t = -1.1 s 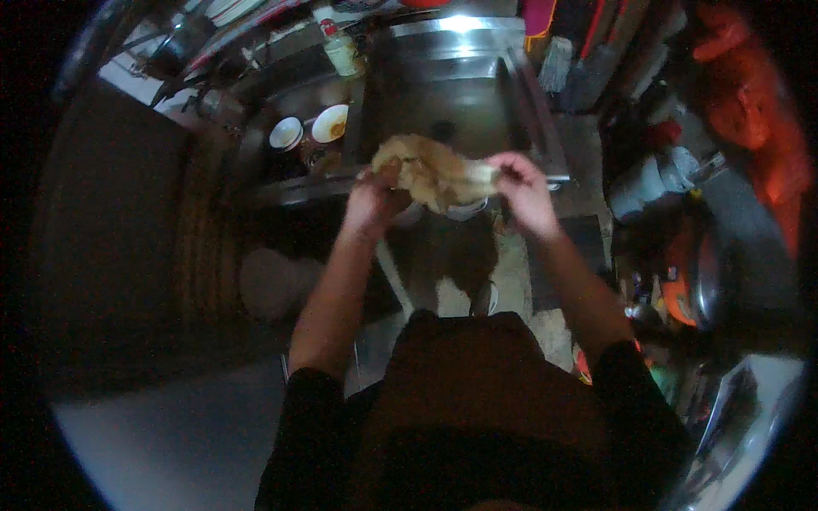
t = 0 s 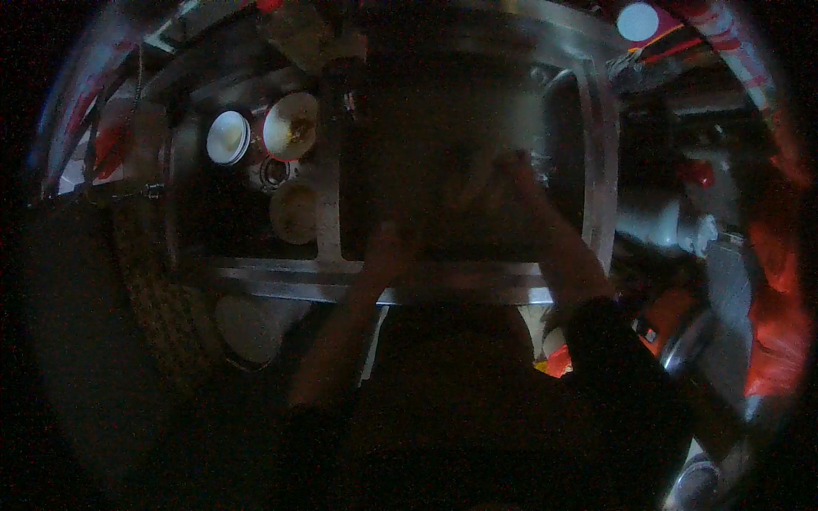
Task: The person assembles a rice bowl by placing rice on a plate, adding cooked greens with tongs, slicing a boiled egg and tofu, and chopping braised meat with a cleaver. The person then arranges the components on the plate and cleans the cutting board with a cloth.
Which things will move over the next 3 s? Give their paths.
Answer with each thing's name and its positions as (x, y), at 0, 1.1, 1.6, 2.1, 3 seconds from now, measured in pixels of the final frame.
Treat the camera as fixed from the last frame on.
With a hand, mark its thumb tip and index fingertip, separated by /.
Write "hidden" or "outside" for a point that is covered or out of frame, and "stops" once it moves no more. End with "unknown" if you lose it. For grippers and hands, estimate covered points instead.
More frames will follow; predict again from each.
yellowish cleaning cloth: (468, 187) (465, 170) (513, 150) (496, 173) hidden
left hand: (414, 237)/(404, 215) (465, 153)/(474, 144) (496, 158)/(507, 152) (528, 160)/(535, 160) (447, 139)/(442, 130)
right hand: (492, 170)/(488, 162) (527, 206)/(526, 181) (520, 176)/(526, 147) (501, 146)/(490, 128) (495, 118)/(489, 96)

